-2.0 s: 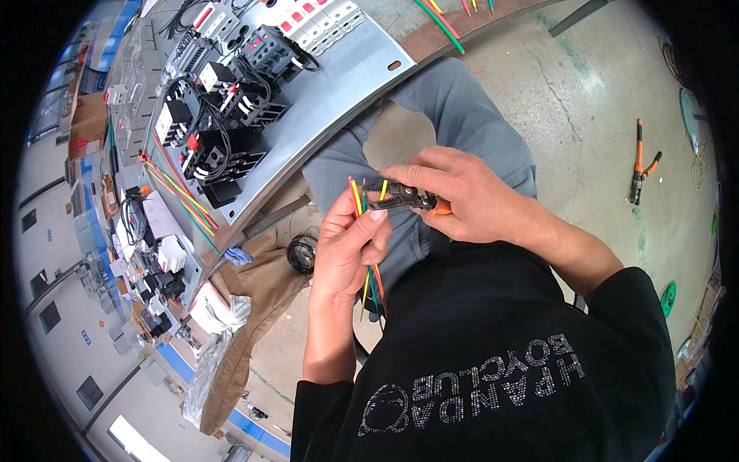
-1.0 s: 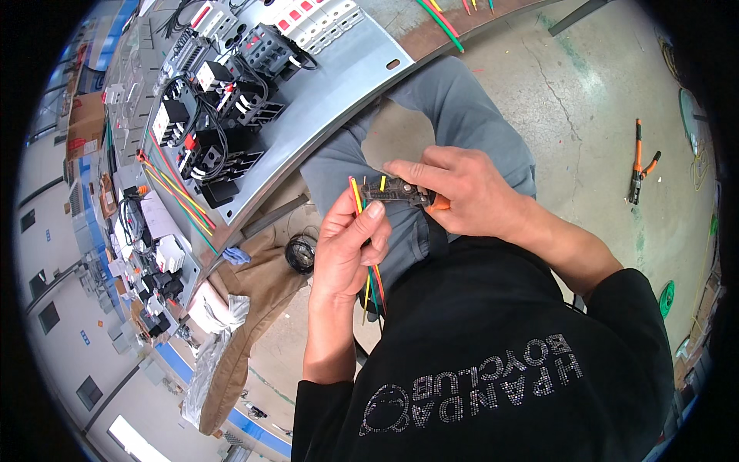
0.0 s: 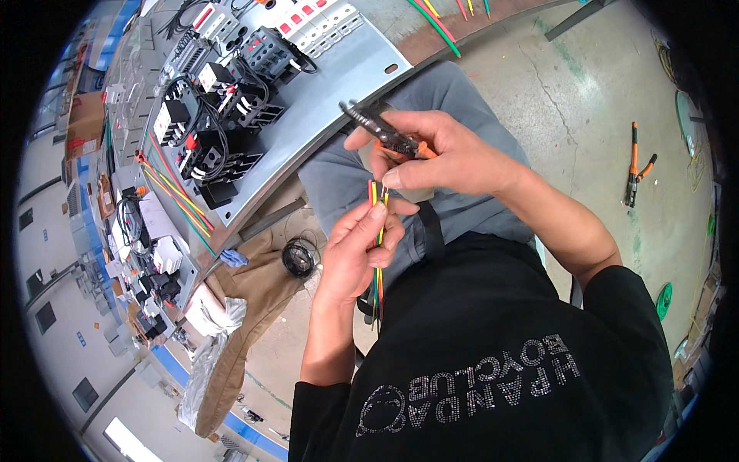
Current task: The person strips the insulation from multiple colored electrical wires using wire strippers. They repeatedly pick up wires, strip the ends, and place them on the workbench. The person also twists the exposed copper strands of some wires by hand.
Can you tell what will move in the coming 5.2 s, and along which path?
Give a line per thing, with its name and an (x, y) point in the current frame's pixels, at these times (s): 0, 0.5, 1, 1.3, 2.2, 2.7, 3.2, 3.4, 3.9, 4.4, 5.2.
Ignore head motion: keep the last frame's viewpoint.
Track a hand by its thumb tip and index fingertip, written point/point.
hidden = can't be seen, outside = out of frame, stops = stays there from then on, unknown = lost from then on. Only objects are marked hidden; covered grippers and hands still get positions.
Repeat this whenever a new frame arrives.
black wire strippers with orange handles: (400, 143) (406, 160) (414, 165) (413, 168) (425, 168) (416, 170) (410, 192) (413, 198) stops
left hand: (378, 203)/(407, 209) (377, 197)/(404, 208) (381, 202)/(396, 211) (386, 203)/(397, 208) (375, 203)/(379, 202) (382, 202)/(390, 196) (368, 207)/(372, 194) (367, 209)/(375, 193) (367, 214)/(371, 193) (368, 211)/(372, 195) (372, 207)/(373, 196)
right hand: (386, 182)/(350, 151) (392, 191)/(356, 163) (400, 183)/(366, 142) (398, 188)/(366, 145) (406, 192)/(381, 153) (399, 194)/(373, 163) (414, 205)/(382, 170) (417, 208)/(382, 174) (419, 212)/(381, 179) (418, 214)/(382, 181) (417, 214)/(384, 185)

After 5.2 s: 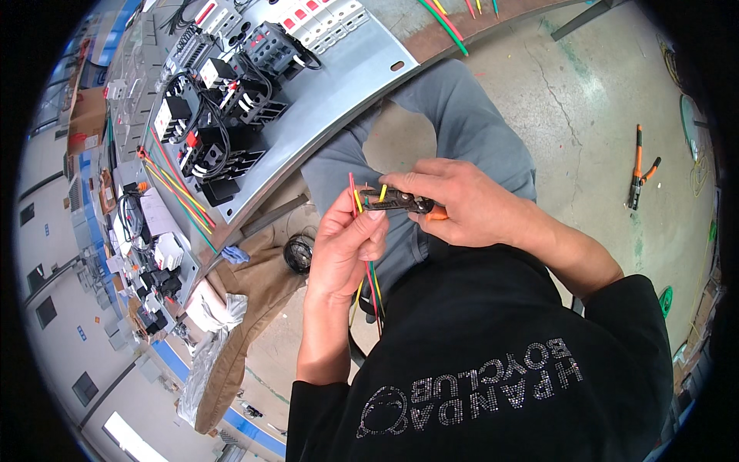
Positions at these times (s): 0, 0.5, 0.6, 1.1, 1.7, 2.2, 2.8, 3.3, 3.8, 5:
black wire strippers with orange handles: (416, 203) (415, 204) (415, 204) (415, 199) (406, 126) (382, 180) (414, 148) (405, 187) (424, 151) (415, 204)
bundle of thin red, yellow and green wires: (368, 258) (368, 258) (368, 258) (371, 258) (369, 257) (379, 260) (382, 255) (390, 261) (383, 262) (372, 262)
left hand: (376, 207)/(377, 195) (379, 208)/(380, 196) (379, 209)/(380, 196) (375, 206)/(388, 203) (361, 207)/(391, 196) (376, 204)/(407, 203) (379, 197)/(409, 200) (391, 204)/(414, 212) (392, 207)/(399, 210) (370, 212)/(376, 198)
right hand: (421, 214)/(388, 185) (422, 215)/(387, 186) (422, 214)/(386, 185) (425, 195)/(392, 165) (394, 158)/(365, 131) (395, 188)/(345, 172) (399, 177)/(367, 142) (412, 192)/(365, 180) (405, 181)/(380, 143) (425, 213)/(387, 177)

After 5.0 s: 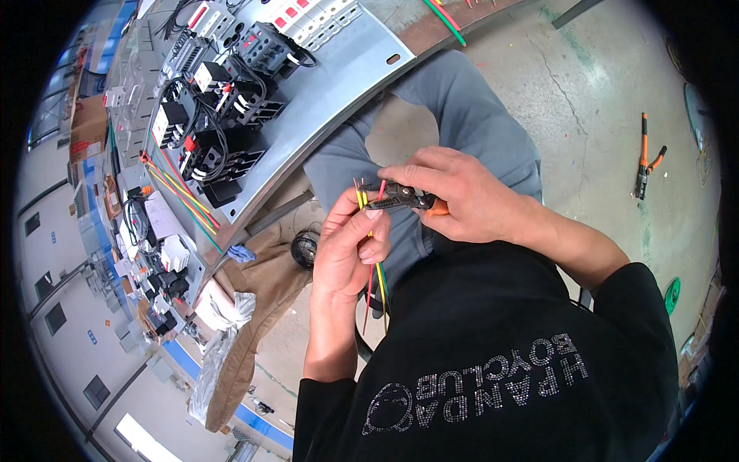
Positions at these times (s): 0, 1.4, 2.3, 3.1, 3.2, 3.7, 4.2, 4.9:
black wire strippers with orange handles: (417, 199) (418, 197) (546, 47) (532, 91) (544, 72) (541, 81) (535, 86) (504, 108)
bundle of thin red, yellow and green wires: (374, 259) (374, 258) (371, 254) (416, 104) (431, 17) outside outside outside
left hand: (371, 208)/(377, 194) (370, 203)/(377, 193) (370, 191)/(386, 195) (523, 183)/(562, 162) (555, 131)/(580, 119) (463, 19)/(465, 10) (424, 89)/(427, 67) (189, 190)/(188, 194)
right hand: (427, 207)/(387, 173) (423, 207)/(386, 176) (515, 52)/(501, 30) (514, 104)/(498, 76) (529, 93)/(519, 73) (528, 87)/(517, 66) (518, 94)/(508, 71) (492, 123)/(481, 97)

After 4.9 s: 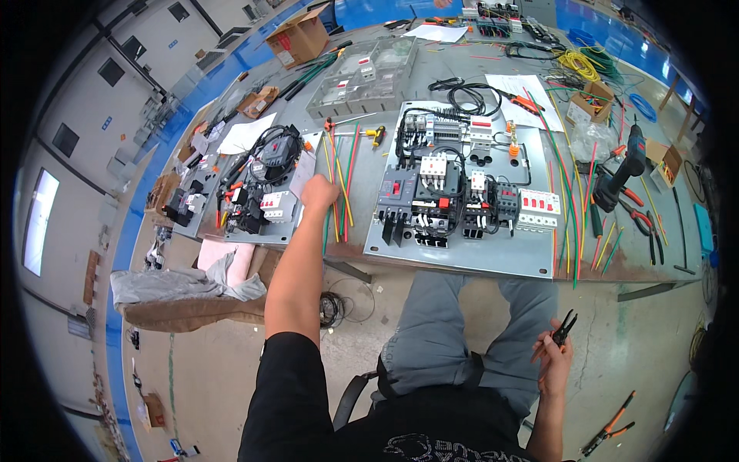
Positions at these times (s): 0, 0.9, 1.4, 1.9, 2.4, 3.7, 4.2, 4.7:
black wire strippers with orange handles: (560, 334) (553, 335) (546, 337) (506, 329) (510, 349) (507, 347) (496, 353) (490, 360)
bundle of thick red, yellow and green wires: (331, 194) (284, 135) (266, 168) (400, 287) (413, 326) (449, 375) (441, 366) (437, 371)
left hand: (332, 187)/(325, 187) (291, 138)/(298, 139) (300, 177)/(303, 174) (442, 305)/(443, 300) (446, 339)/(454, 334) (475, 353)/(482, 362) (468, 344)/(476, 343) (465, 349)/(474, 342)
right hand: (549, 337)/(553, 320) (542, 337)/(544, 322) (529, 339)/(534, 324) (486, 334)/(484, 321) (493, 355)/(494, 348) (492, 353)/(489, 330) (491, 360)/(494, 334) (487, 367)/(489, 340)

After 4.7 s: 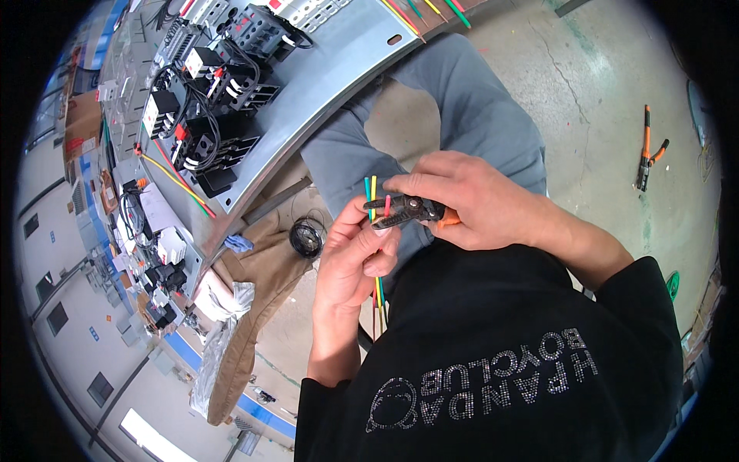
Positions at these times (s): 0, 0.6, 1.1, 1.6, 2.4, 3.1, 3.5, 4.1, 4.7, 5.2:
black wire strippers with orange handles: (425, 209) (427, 209) (428, 208) (428, 206) (427, 204) (426, 204) (431, 180) (412, 134) (432, 156) (423, 195)
left hand: (376, 225)/(383, 205) (381, 221)/(386, 201) (381, 219)/(387, 199) (382, 220)/(387, 201) (384, 217)/(388, 201) (383, 214)/(391, 201) (383, 199)/(396, 198) (389, 212)/(407, 213) (389, 202)/(404, 194) (377, 208)/(386, 192)
right hand: (433, 216)/(396, 191) (435, 220)/(399, 194) (432, 220)/(397, 194) (435, 218)/(399, 191) (437, 214)/(401, 186) (437, 205)/(400, 182) (432, 154)/(421, 121) (395, 177)/(365, 140) (416, 183)/(389, 150) (430, 200)/(392, 168)

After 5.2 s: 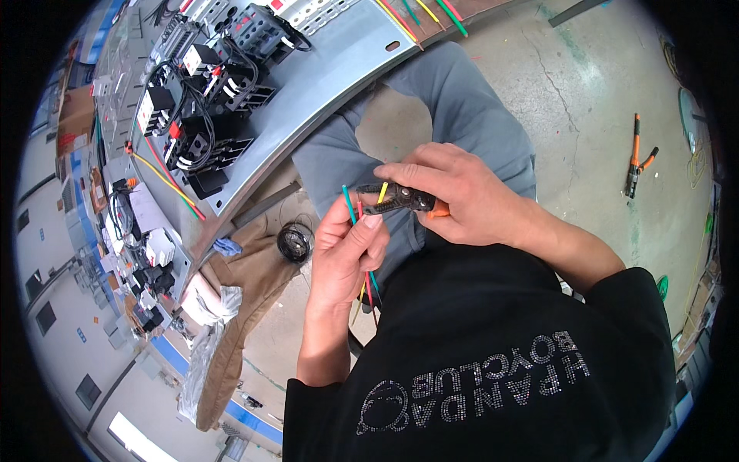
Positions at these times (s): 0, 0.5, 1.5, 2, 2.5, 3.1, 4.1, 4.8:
black wire strippers with orange handles: (416, 200) (416, 198) (418, 200) (416, 198) (416, 197) (416, 195) (418, 190) (401, 152)
bundle of thick red, yellow and green wires: (366, 268) (367, 266) (368, 267) (367, 267) (365, 268) (366, 265) (372, 262) (384, 261)
left hand: (370, 212)/(379, 196) (367, 209)/(377, 197) (369, 209)/(379, 201) (372, 208)/(381, 197) (371, 209)/(378, 194) (372, 207)/(376, 195) (377, 203)/(387, 194) (386, 213)/(412, 220)
right hand: (422, 205)/(386, 173) (423, 206)/(385, 172) (423, 209)/(383, 179) (423, 207)/(386, 177) (420, 208)/(383, 176) (427, 202)/(390, 169) (427, 191)/(393, 164) (395, 187)/(344, 153)

